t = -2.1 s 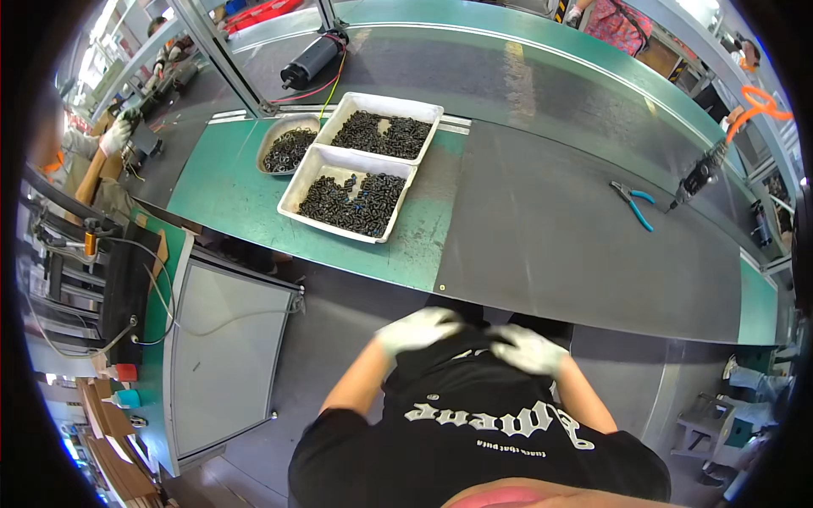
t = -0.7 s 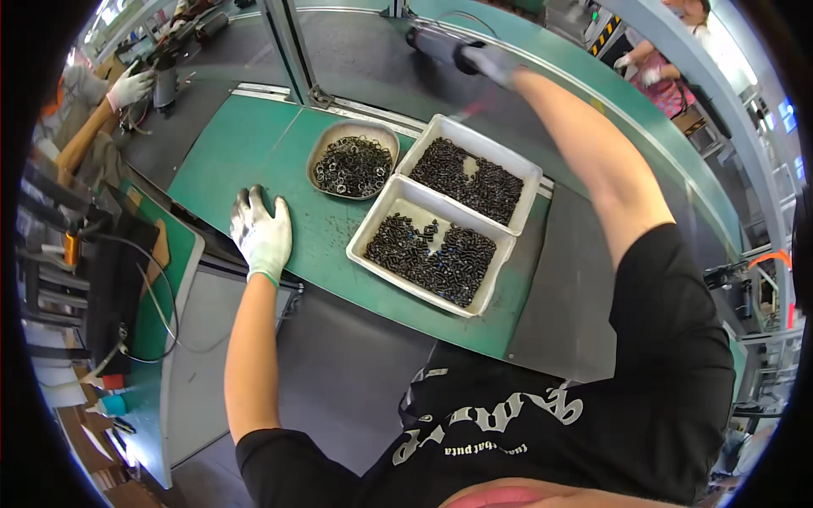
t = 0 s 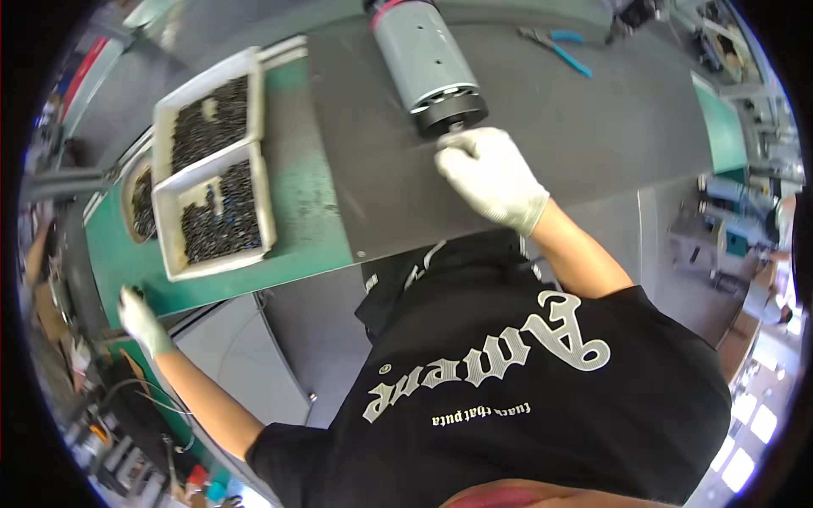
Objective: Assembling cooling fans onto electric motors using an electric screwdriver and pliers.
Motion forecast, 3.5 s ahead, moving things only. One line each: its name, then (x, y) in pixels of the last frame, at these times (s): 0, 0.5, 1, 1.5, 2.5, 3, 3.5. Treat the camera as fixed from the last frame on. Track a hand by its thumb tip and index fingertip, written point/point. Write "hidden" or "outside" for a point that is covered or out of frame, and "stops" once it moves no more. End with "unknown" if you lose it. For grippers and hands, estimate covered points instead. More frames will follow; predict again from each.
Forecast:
grey cylindrical electric motor with black fan: (423, 61) (448, 128) (469, 106) (461, 85) stops
black and grey power screwdriver with orange hose: (635, 15) (635, 15) (635, 15) (635, 15) (724, 114) (663, 160) (645, 155)
left hand: (125, 285)/(124, 291) (410, 221)/(440, 222) (422, 246)/(430, 232) (141, 177)/(135, 179) (185, 107)/(173, 97) (332, 140)/(360, 104) (473, 171)/(494, 139)
right hand: (443, 152)/(458, 165) (463, 207)/(468, 219) (512, 174)/(516, 209) (646, 98)/(625, 91) (707, 109)/(705, 54) (694, 163)/(675, 79) (738, 125)/(710, 44)

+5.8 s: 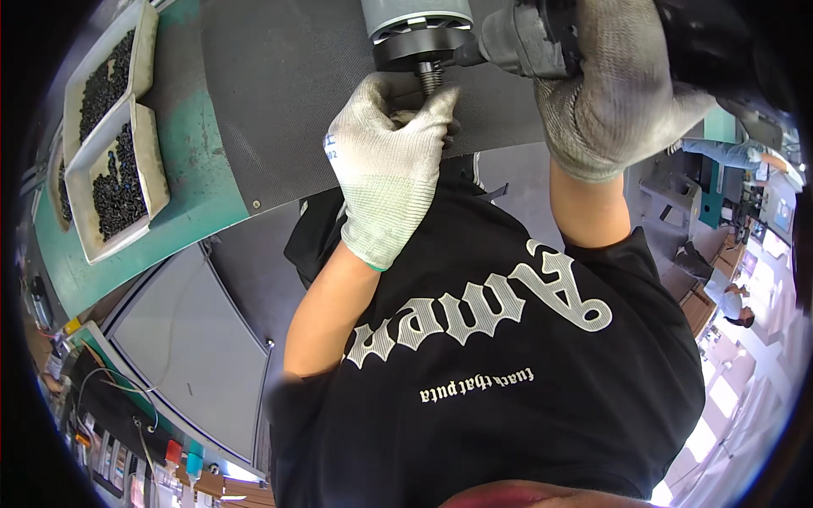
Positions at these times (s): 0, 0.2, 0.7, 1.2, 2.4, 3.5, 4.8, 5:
grey cylindrical electric motor with black fan: (419, 23) (419, 24) outside outside outside outside (400, 28) (393, 26)
black and grey power screwdriver with orange hose: (584, 41) (574, 27) (650, 14) (650, 42) hidden (612, 71) (594, 45) (583, 36)
left hand: (450, 90)/(425, 93) (453, 85)/(431, 92) (425, 76)/(446, 81) (98, 169)/(90, 171) (297, 128)/(344, 90) (428, 107)/(459, 119) (389, 74)/(439, 86) (383, 73)/(434, 84)

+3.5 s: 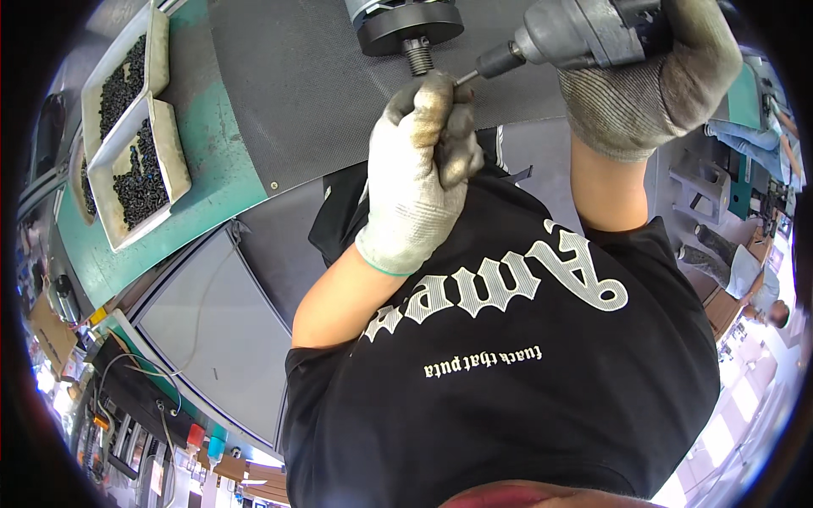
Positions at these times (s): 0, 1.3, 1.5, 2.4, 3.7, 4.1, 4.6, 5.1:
grey cylindrical electric motor with black fan: (404, 18) (397, 11) (389, 11) outside outside stops
black and grey power screwdriver with orange hose: (603, 28) outside outside hidden hidden hidden hidden hidden
left hand: (428, 81)/(464, 93) (392, 55)/(444, 63) (386, 54)/(438, 62) (459, 56)/(445, 70) (309, 175)/(304, 154) (75, 216)/(75, 217) (88, 198)/(87, 201) (91, 197)/(84, 196)

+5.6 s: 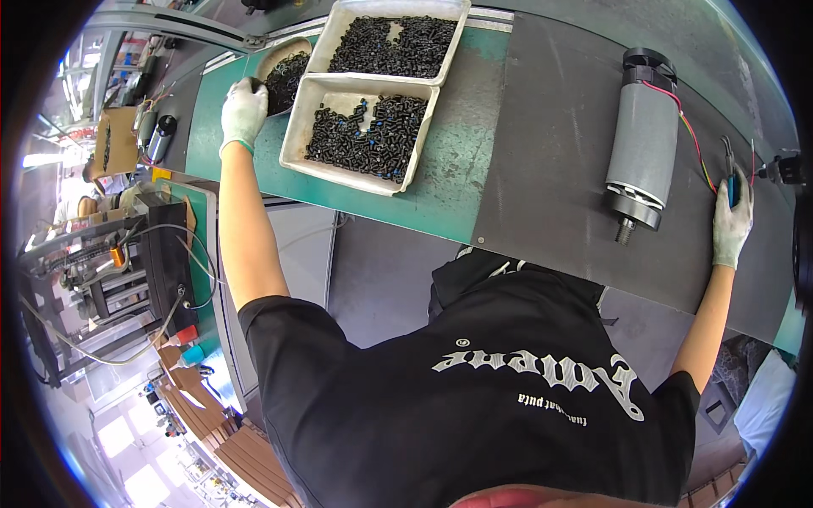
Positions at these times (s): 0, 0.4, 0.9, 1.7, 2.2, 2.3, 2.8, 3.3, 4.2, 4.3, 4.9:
grey cylindrical electric motor with black fan: (643, 140) (643, 140) (643, 140) (643, 140) (643, 140) (643, 140) (643, 140) (643, 140) (617, 132) (617, 133) (699, 213)
blue-handled pliers: (736, 182) (733, 178) (732, 176) (735, 176) (721, 332) (709, 293) (705, 298) (702, 280) (691, 118) (694, 124) (778, 265)
small black retaining ring: hidden hidden hidden hidden (631, 224) (639, 237) (637, 242) (637, 231) hidden hidden (735, 200)
left hand: (264, 86)/(257, 85) (251, 79)/(252, 80) (260, 82)/(256, 76) (269, 74)/(264, 71) (646, 234)/(628, 201) (656, 238)/(650, 201) (612, 214)/(623, 186) (615, 204)/(621, 172) (655, 65)/(616, 69) (658, 67)/(611, 60) (704, 287)/(743, 171)

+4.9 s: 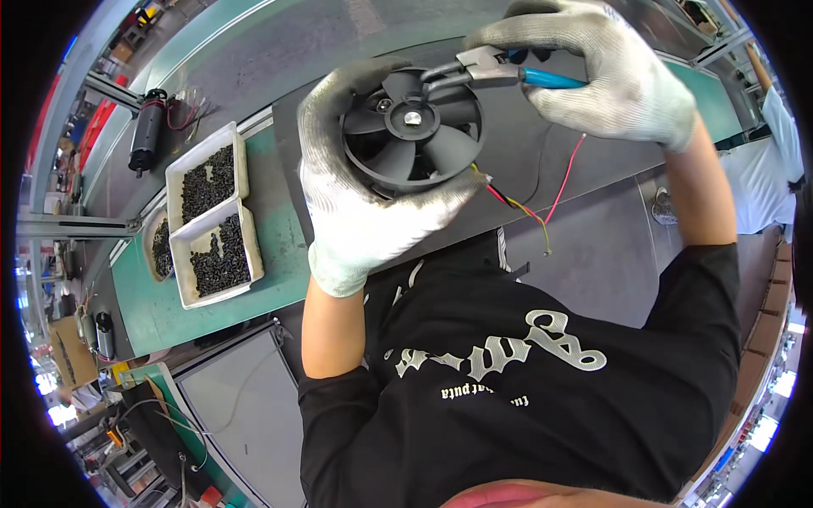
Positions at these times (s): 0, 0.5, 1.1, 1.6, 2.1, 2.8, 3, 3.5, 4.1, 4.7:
grey cylindrical electric motor with black fan: (413, 130) (420, 143) (407, 179) (435, 118) (459, 129) outside outside outside outside outside
grey cylindrical electric motor with black fan: (147, 130) (147, 130) (147, 130) (147, 130) (147, 130) (147, 130) (147, 130) (147, 130) (147, 130) (170, 103)
blue-handled pliers: (493, 69) (494, 91) (500, 74) (488, 66) stops
small black retaining ring: (420, 86) (415, 125) (403, 171) hidden hidden hidden hidden hidden hidden hidden
left hand: (469, 172)/(374, 68) (482, 216)/(399, 102) (468, 239)/(397, 141) (312, 180)/(324, 167) (436, 233)/(420, 218) (322, 265)/(312, 254) (318, 269)/(309, 259) (313, 249)/(311, 245) (336, 81)/(310, 63) (371, 133)/(366, 105)
right hand: (544, 79)/(497, 17) (559, 88)/(482, 29) (500, 92)/(502, 55) (450, 114)/(415, 92) (592, 56)/(474, 30) outside outside outside (333, 68)/(318, 70) (158, 151)/(164, 149)

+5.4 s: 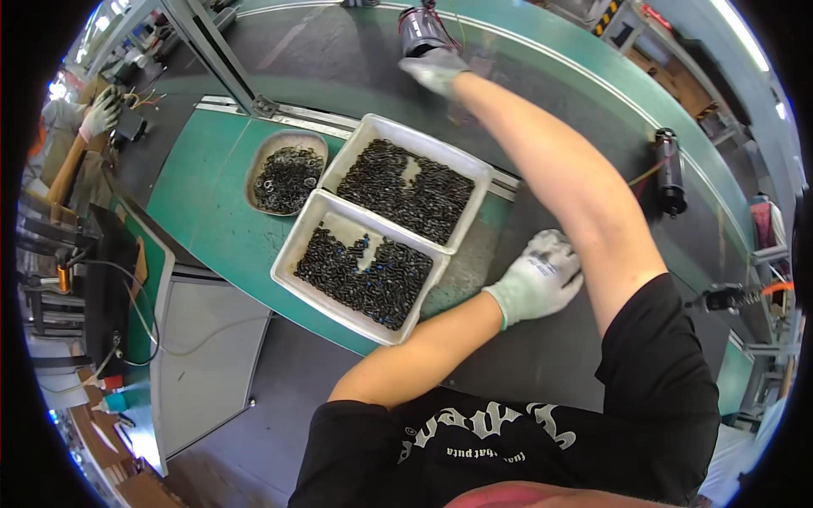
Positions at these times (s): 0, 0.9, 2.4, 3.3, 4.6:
grey cylindrical electric motor with black fan: (668, 171) (668, 171) (688, 187) (708, 226) (690, 202)
grey cylindrical electric motor with black fan: (426, 36) (579, 277) (595, 284) stops
left hand: (578, 277)/(580, 257) (368, 169)/(365, 143) (351, 184)/(351, 153) (337, 178)/(342, 153) (337, 167)/(336, 140)
right hand: (403, 67)/(424, 66) (522, 357)/(522, 358) (684, 181)/(679, 186) (683, 244)/(713, 220) (743, 251)/(727, 232)

